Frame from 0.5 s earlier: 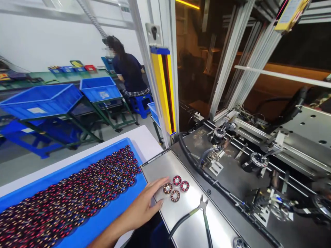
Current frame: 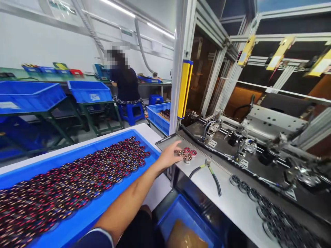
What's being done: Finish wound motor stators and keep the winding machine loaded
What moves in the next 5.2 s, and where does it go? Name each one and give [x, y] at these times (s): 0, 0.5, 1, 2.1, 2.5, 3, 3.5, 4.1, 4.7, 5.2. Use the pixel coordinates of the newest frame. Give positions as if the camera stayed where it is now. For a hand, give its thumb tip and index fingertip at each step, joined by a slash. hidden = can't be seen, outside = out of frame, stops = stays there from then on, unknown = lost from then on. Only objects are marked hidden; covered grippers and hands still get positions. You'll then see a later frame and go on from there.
copper-wound motor stator: [180, 152] [161, 228] hidden outside outside outside outside outside outside outside
left hand: [182, 157]/[182, 141] outside/[163, 198] unknown

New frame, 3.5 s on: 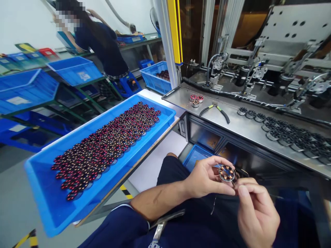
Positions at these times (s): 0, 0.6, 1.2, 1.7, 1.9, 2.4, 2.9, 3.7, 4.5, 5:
copper-wound motor stator: [227, 174] [230, 184] [230, 184] [231, 186] [231, 186] [233, 191] [237, 188] [247, 196] [250, 191] [253, 198]
left hand: [233, 203]/[232, 168] [243, 205]/[239, 178] [241, 207]/[240, 179] [241, 206]/[242, 179] [240, 205]/[242, 180] [239, 214]/[244, 186] [245, 210]/[248, 183] [263, 246]/[258, 190] [246, 209]/[251, 184] [241, 204]/[237, 192]
right hand: [240, 187]/[240, 192] [246, 186]/[241, 187] [251, 191]/[249, 185] [242, 194]/[244, 198] [245, 195]/[245, 201] [247, 201]/[249, 203] [248, 206]/[254, 208] [259, 209]/[258, 212] [262, 198]/[262, 199] [265, 199]/[263, 204]

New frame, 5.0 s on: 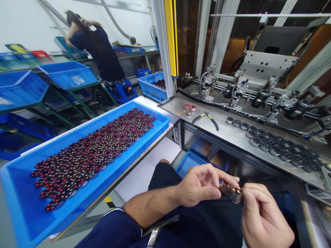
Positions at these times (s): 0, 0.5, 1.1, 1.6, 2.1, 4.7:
copper-wound motor stator: [232, 192] [232, 191] [231, 192] [232, 196] [233, 193] [223, 195]
left hand: [221, 195]/[219, 187] [230, 206]/[228, 187] [234, 209]/[233, 182] [225, 194]/[234, 189] [232, 197]/[234, 187] [206, 171]/[220, 165]
right hand: [243, 194]/[241, 197] [244, 200]/[241, 202] [232, 189]/[229, 187] [245, 203]/[241, 200] [242, 203]/[252, 189] [244, 198]/[241, 198]

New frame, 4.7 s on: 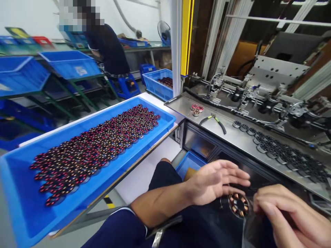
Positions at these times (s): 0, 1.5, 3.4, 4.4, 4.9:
copper-wound motor stator: [238, 205] [251, 193] [231, 196] [189, 158] [201, 164]
green and black wire cutters: [213, 120] [213, 120] [213, 120] [219, 112] [222, 147]
left hand: [225, 180]/[236, 173] [249, 226]/[244, 196] [233, 203]/[246, 195] [193, 169]/[194, 153] [206, 163]/[207, 159]
right hand: [261, 210]/[259, 210] [259, 199]/[236, 193] [255, 211]/[259, 198] [224, 114]/[225, 114] unknown

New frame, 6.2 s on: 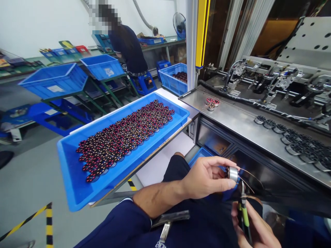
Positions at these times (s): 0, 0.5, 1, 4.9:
copper-wound motor stator: [232, 175] [231, 178] [233, 181] [174, 114]
green and black wire cutters: [244, 210] [241, 209] [243, 206] [237, 117]
left hand: [241, 189]/[239, 170] [238, 186]/[239, 178] [237, 190]/[241, 181] [178, 114]/[177, 110]
right hand: [238, 224]/[242, 200] [237, 221]/[241, 198] [238, 218]/[244, 196] [236, 120]/[241, 119]

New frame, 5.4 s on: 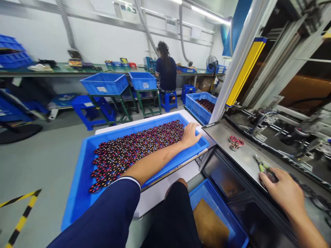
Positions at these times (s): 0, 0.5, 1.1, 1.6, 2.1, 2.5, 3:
copper-wound motor stator: [234, 147] [237, 150] [241, 155] [250, 177] outside outside outside
green and black wire cutters: [264, 169] [258, 162] [258, 163] [270, 174] stops
left hand: [204, 133]/[203, 127] [240, 148]/[239, 144] [241, 165]/[249, 149] [249, 185]/[260, 162] outside outside outside
right hand: [261, 171]/[267, 169] [255, 164]/[261, 163] [255, 165]/[260, 163] [270, 189]/[263, 182] outside outside outside

